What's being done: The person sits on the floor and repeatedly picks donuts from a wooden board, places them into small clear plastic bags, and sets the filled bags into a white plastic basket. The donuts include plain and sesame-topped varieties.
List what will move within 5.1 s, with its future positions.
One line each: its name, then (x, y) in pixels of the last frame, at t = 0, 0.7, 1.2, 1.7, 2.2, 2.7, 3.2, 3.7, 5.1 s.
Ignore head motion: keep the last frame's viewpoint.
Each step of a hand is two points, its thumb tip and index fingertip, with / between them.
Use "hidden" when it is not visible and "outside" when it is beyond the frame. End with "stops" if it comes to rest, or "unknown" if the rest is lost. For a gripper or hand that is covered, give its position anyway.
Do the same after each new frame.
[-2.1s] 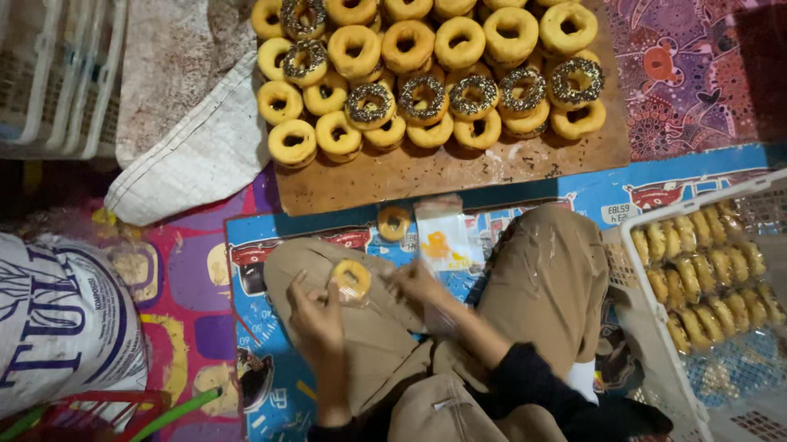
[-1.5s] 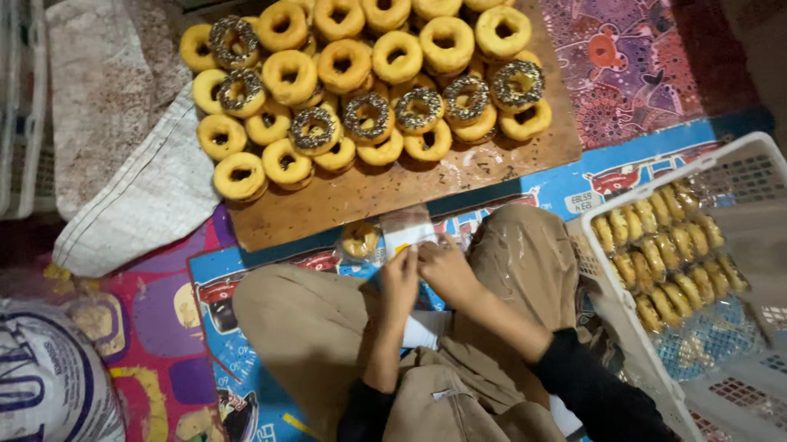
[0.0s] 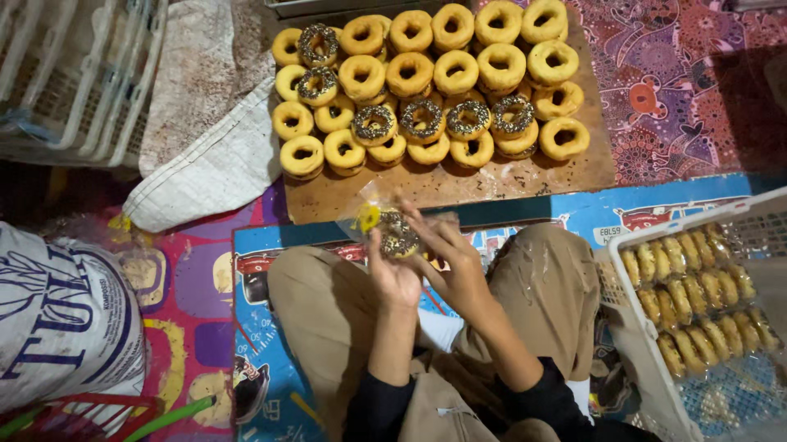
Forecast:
bagged donut: hidden hidden hidden hidden hidden hidden (675, 350) (708, 404) (679, 399)
bagged donut: (384, 234) (384, 234) (384, 234) (384, 234) (384, 234) (517, 278) (697, 338) (730, 398) hidden
sprinkled chocolate donut: (395, 233) (470, 321) (436, 292) (356, 267) (368, 258) (393, 247) (681, 329) (723, 393) hidden
clear plastic bag with yellow logo: (379, 223) (464, 311) (444, 295) (359, 263) (374, 264) (390, 249) (671, 329) (715, 393) hidden
clear plastic bag with yellow logo: hidden hidden hidden hidden hidden hidden (457, 263) (457, 263) (432, 249)
left hand: (374, 226)/(392, 196) (442, 293)/(428, 275) (430, 312)/(429, 306) (331, 255)/(325, 254) (351, 256)/(340, 253) (386, 227)/(385, 240) (539, 317)/(544, 284) (499, 274)/(507, 265) (445, 240)/(451, 245)
right hand: (406, 257)/(407, 215) (466, 285)/(453, 264) (478, 258)/(474, 245) (378, 247)/(381, 252) (383, 263)/(387, 269) (387, 239)/(397, 234) (649, 355)/(702, 331) (695, 412)/(735, 393) (445, 259)/(440, 254)

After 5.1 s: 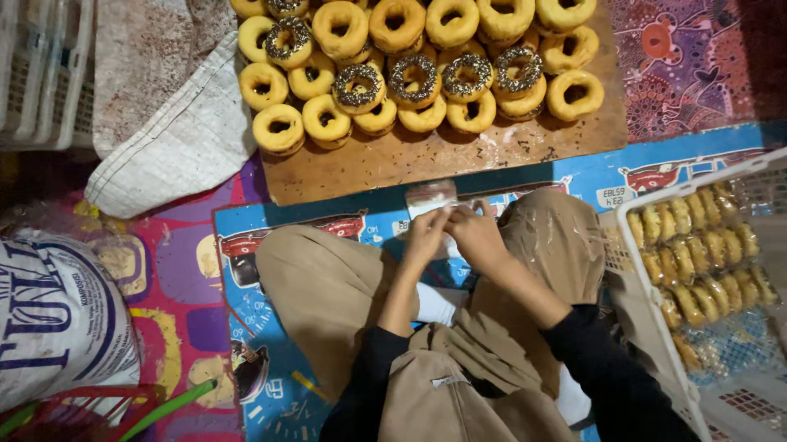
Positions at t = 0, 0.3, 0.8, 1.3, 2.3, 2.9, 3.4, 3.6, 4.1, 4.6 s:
sprinkled chocolate donut: (516, 70) (516, 70) (516, 70) (507, 83) (417, 221) (469, 339) (454, 295) (390, 331) (333, 269) (388, 215)
clear plastic bag with yellow logo: (437, 221) (478, 222) (477, 225) (391, 233) (427, 228) (475, 337) (458, 305) (392, 338) (335, 273) (388, 215)
left hand: (451, 211)/(457, 216) (457, 239)/(468, 229) (444, 227)/(449, 212) (364, 223)/(377, 218) (418, 230)/(432, 187) (465, 299)/(453, 292) (445, 332)/(445, 319) (365, 310)/(365, 301) (320, 271)/(311, 275) (380, 217)/(368, 217)
right hand: (451, 232)/(446, 226) (490, 241)/(482, 224) (469, 264)/(470, 226) (504, 110)/(540, 70) (459, 249)/(471, 236) (484, 304)/(472, 278) (471, 312)/(459, 305) (551, 203)/(560, 174) (354, 267)/(358, 278) (442, 221)/(441, 217)

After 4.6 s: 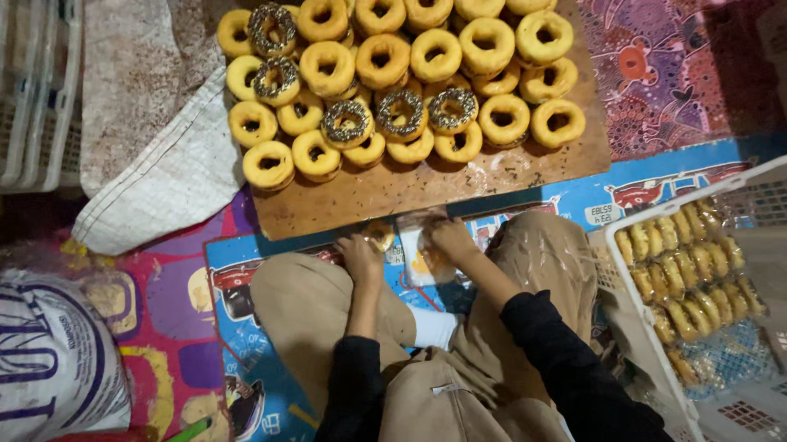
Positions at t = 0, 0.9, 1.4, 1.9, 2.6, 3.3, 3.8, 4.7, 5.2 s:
sprinkled chocolate donut: (453, 109) (449, 103) (419, 260) (387, 253) (464, 319) (387, 318) (351, 274) (378, 231) (378, 231)
sprinkled chocolate donut: (400, 113) (400, 113) (400, 113) (400, 113) (400, 113) (400, 113) (400, 113) (400, 113) (388, 102)
clear plastic bag with yellow logo: (424, 249) (351, 255) (366, 241) (388, 258) (469, 329) (385, 309) (351, 278) (378, 233) (378, 233)
clear plastic bag with yellow logo: hidden hidden hidden hidden hidden hidden (421, 236) (445, 245) (299, 244)
left hand: (371, 239)/(359, 239) (322, 249)/(332, 243) (335, 240)/(347, 220) (374, 258)/(389, 216) (462, 366)/(459, 361) (357, 275)/(354, 276) (334, 280)/(328, 282) (419, 274)/(400, 229) (262, 241)/(276, 228)
right hand: (433, 239)/(432, 235) (448, 150)/(471, 92) (423, 288)/(436, 242) (428, 291)/(430, 272) (487, 364)/(480, 345) (409, 290)/(394, 268) (401, 256)/(408, 254) (427, 268)/(431, 230) (386, 126)/(411, 83)

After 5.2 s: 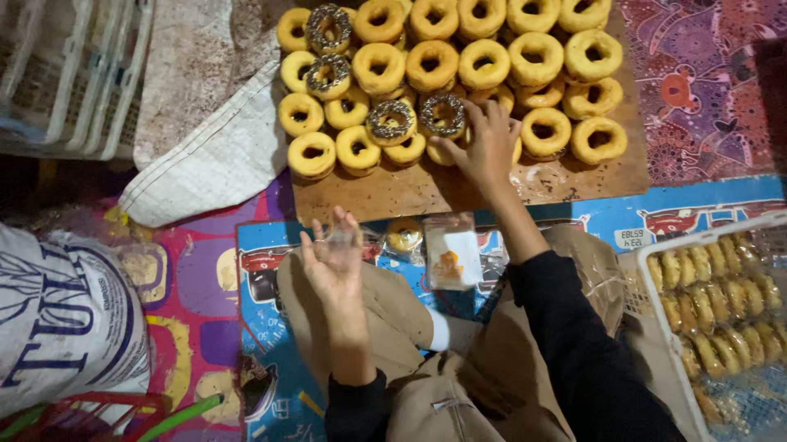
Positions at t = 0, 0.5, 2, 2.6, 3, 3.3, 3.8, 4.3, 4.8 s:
sprinkled chocolate donut: hidden hidden hidden hidden hidden (486, 271) outside hidden hidden
sprinkled chocolate donut: (403, 235) (403, 235) (403, 235) (403, 235) (440, 249) (474, 262) outside hidden hidden
sprinkled chocolate donut: (443, 115) (410, 270) (424, 341) (385, 289) (415, 258) (495, 264) outside hidden hidden
clear plastic bag with yellow logo: (334, 243) (407, 265) (421, 327) (384, 294) (412, 257) (489, 261) outside hidden hidden
left hand: (300, 236)/(314, 224) (379, 266)/(379, 233) (400, 294)/(396, 291) (370, 296)/(364, 299) (409, 240)/(408, 240) (457, 247)/(468, 252) (503, 273)/(507, 265) (449, 263)/(461, 260) (458, 304)/(440, 272)
right hand: (435, 138)/(466, 99) (421, 299)/(429, 250) (521, 304)/(514, 273) (394, 293)/(404, 305) (427, 250)/(443, 256) (487, 282)/(499, 256) outside (721, 404)/outside (473, 271)/(476, 249)

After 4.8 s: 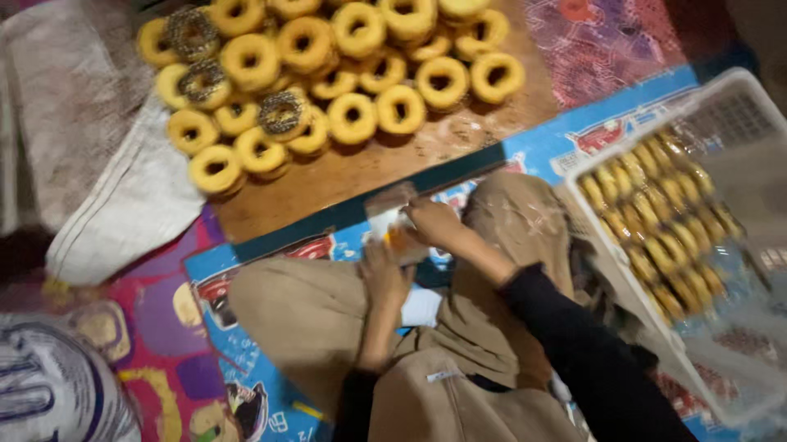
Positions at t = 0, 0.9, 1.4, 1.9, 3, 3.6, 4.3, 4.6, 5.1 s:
sprinkled chocolate donut: (284, 114) (284, 114) (281, 102) (302, 225) (321, 299) (286, 276) (312, 235) (322, 219) (322, 219)
yellow donut with one sprinkled side: (497, 76) (497, 76) (497, 76) (497, 76) (497, 76) (497, 76) (497, 76) (497, 76) (473, 73)
clear plastic bag with yellow logo: (396, 226) (375, 209) (264, 235) (289, 225) (314, 302) (288, 281) (313, 236) (322, 219) (322, 219)
clear plastic bag with yellow logo: hidden hidden (377, 219) (377, 219) (377, 219) (377, 219) (360, 214) (400, 207) (341, 239)
left hand: (410, 266)/(382, 241) (341, 229)/(326, 201) (227, 242)/(232, 220) (267, 235)/(245, 205) (328, 311)/(314, 315) (267, 282)/(259, 286) (364, 212)/(349, 205) (400, 246)/(396, 226) (316, 246)/(336, 231)
right hand: (407, 230)/(404, 208) (379, 260)/(371, 213) (278, 127)/(280, 85) (325, 250)/(310, 205) (423, 158)/(433, 149) (322, 265)/(326, 283) (380, 229)/(375, 231) (407, 242)/(392, 217) (455, 89)/(492, 35)

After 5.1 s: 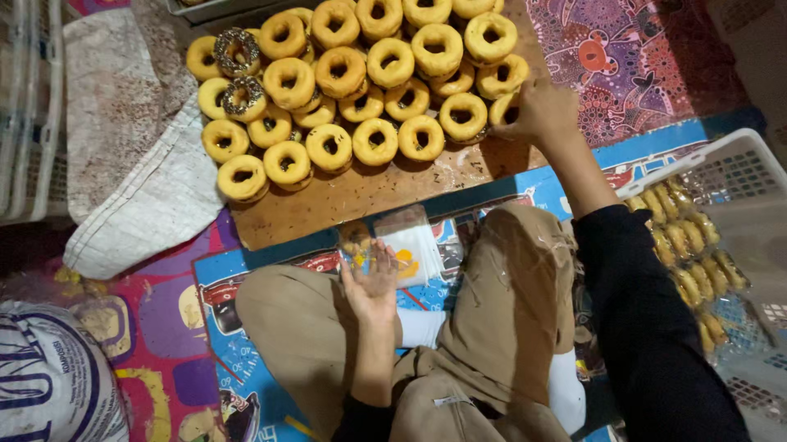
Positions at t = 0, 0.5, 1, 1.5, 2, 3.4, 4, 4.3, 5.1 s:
yellow donut with one sprinkled side: (509, 114) (403, 279) (368, 272) (421, 335) (415, 382) (317, 308) (341, 244) stops
sprinkled chocolate donut: hidden (505, 114) (505, 114) (505, 114) (505, 114) (505, 114) (505, 114) (505, 114) (459, 226)
clear plastic bag with yellow logo: (368, 258) (368, 259) (370, 269) (425, 320) (421, 356) (326, 311) (348, 244) (348, 244) hidden
clear plastic bag with yellow logo: hidden hidden hidden (401, 250) (401, 250) (401, 250) (392, 234) (443, 232) (346, 251)
left hand: (341, 262)/(362, 250) (344, 258)/(357, 244) (351, 257)/(356, 243) (428, 330)/(418, 320) (423, 338)/(403, 328) (300, 316)/(302, 331) (389, 243)/(363, 230) (463, 277)/(456, 254) (310, 248)/(325, 226)
right hand: (494, 127)/(535, 83) (411, 299)/(417, 260) (394, 278)/(389, 267) (460, 320)/(446, 298) (433, 324)/(439, 312) (363, 301)/(367, 309) (417, 258)/(409, 256) (441, 267)/(442, 226) (463, 251)/(483, 213)

